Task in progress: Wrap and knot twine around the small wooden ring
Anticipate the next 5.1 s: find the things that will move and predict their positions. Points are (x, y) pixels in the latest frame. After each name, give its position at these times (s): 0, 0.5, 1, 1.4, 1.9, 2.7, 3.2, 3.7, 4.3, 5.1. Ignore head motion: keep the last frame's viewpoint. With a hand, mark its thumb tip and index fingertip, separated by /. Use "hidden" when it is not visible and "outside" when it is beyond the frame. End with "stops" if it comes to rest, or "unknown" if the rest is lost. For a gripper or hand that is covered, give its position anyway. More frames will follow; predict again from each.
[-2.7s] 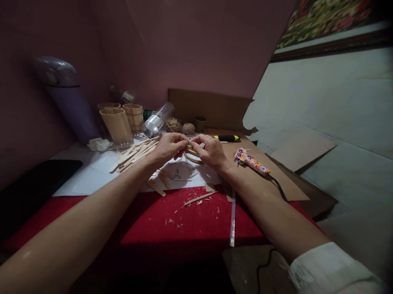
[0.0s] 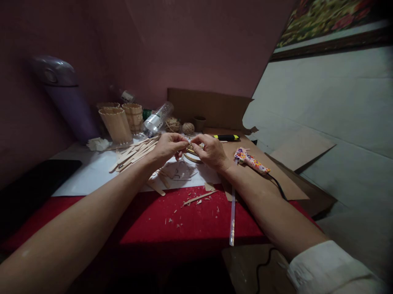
short piece of jute twine: (189, 144) (189, 143) (190, 142) (188, 145) (196, 138) (192, 134) (188, 139) (190, 143) stops
left hand: (191, 144)/(189, 146) (192, 142)/(188, 148) (191, 143)/(188, 148) (192, 145)/(187, 151) (183, 139)/(179, 142) (190, 143)/(189, 142) (191, 141)/(188, 140) (190, 144)/(190, 146) (192, 143)/(189, 147) (186, 143)/(186, 144)
right hand: (192, 144)/(191, 144) (192, 144)/(191, 144) (194, 140)/(192, 140) (189, 144)/(191, 150) (212, 118)/(214, 127) (190, 143)/(190, 148) (192, 142)/(191, 146) (193, 145)/(192, 146) (192, 145)/(191, 145) (191, 143)/(190, 150)

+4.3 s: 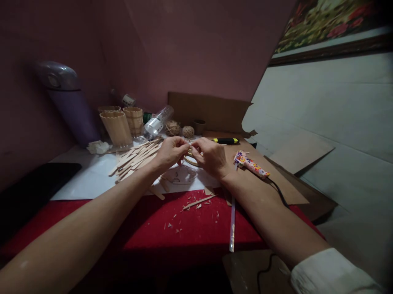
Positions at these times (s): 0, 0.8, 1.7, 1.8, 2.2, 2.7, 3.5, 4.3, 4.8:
right hand: (192, 149)/(191, 149) (191, 147)/(190, 153) (193, 145)/(194, 149) (193, 145)/(193, 148) (194, 145)/(193, 147) (194, 148)/(191, 148) (197, 137)/(195, 143) (189, 147)/(193, 149) (190, 147)/(193, 150)

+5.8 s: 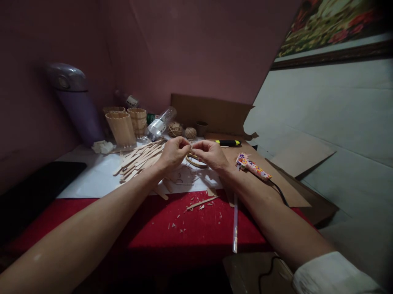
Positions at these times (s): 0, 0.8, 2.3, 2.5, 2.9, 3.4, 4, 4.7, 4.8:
short piece of jute twine: (191, 149) (193, 150) (191, 147) (191, 145) (190, 139) (199, 130) (218, 124) (185, 140) (186, 142)
left hand: (190, 147)/(189, 149) (191, 149)/(192, 151) (188, 147)/(187, 146) (187, 146)/(184, 145) (178, 136)/(171, 138) unknown
right hand: (191, 151)/(192, 150) (195, 151)/(197, 151) (197, 151)/(200, 147) (194, 147)/(200, 146) (206, 142)/(209, 138) (208, 134)/(211, 133) (215, 132)/(221, 131) (202, 137)/(197, 132) (194, 142)/(192, 138)

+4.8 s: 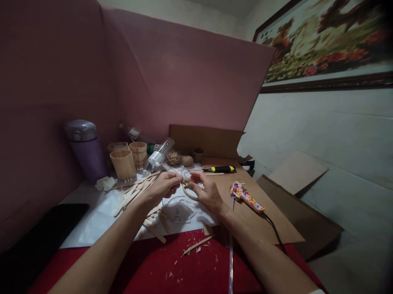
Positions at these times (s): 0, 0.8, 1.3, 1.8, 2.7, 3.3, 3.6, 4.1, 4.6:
short piece of jute twine: (185, 180) (185, 178) (190, 182) (190, 183) (186, 179) (181, 172) stops
left hand: (185, 179)/(182, 184) (179, 175)/(182, 175) (188, 186)/(191, 188) (186, 187)/(191, 188) (182, 170)/(184, 171) (175, 163)/(171, 165) (169, 166)/(170, 168) (166, 163)/(163, 159) (165, 167)/(163, 162)
right hand: (191, 181)/(190, 176) (192, 182)/(194, 187) (191, 183)/(193, 189) (189, 184)/(193, 189) (188, 186)/(183, 187) (192, 181)/(187, 189) (194, 180)/(193, 189) (201, 175)/(202, 184) (202, 173)/(204, 182)

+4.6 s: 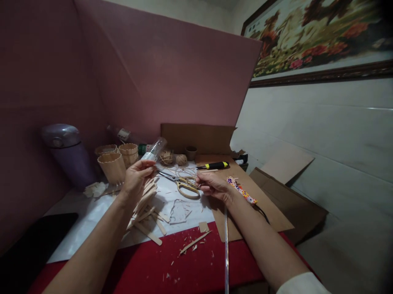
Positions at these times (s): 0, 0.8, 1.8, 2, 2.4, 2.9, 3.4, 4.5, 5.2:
short piece of jute twine: (177, 172) (178, 172) (185, 174) hidden hidden hidden hidden (180, 183) (181, 183)
left hand: (157, 169)/(155, 164) (156, 167)/(155, 164) (166, 183)/(165, 179) (169, 190)/(170, 187) (161, 195)/(168, 196) (156, 190)/(161, 190) (154, 188)/(159, 189) (182, 189)/(176, 187) (182, 184)/(179, 189)
right hand: (196, 173)/(197, 181) (199, 174)/(201, 180) (209, 163)/(211, 165) (210, 162)/(213, 165) (212, 163)/(212, 164) (209, 168)/(210, 167) (209, 171)/(207, 170) (184, 184)/(179, 184) (185, 183)/(184, 189)

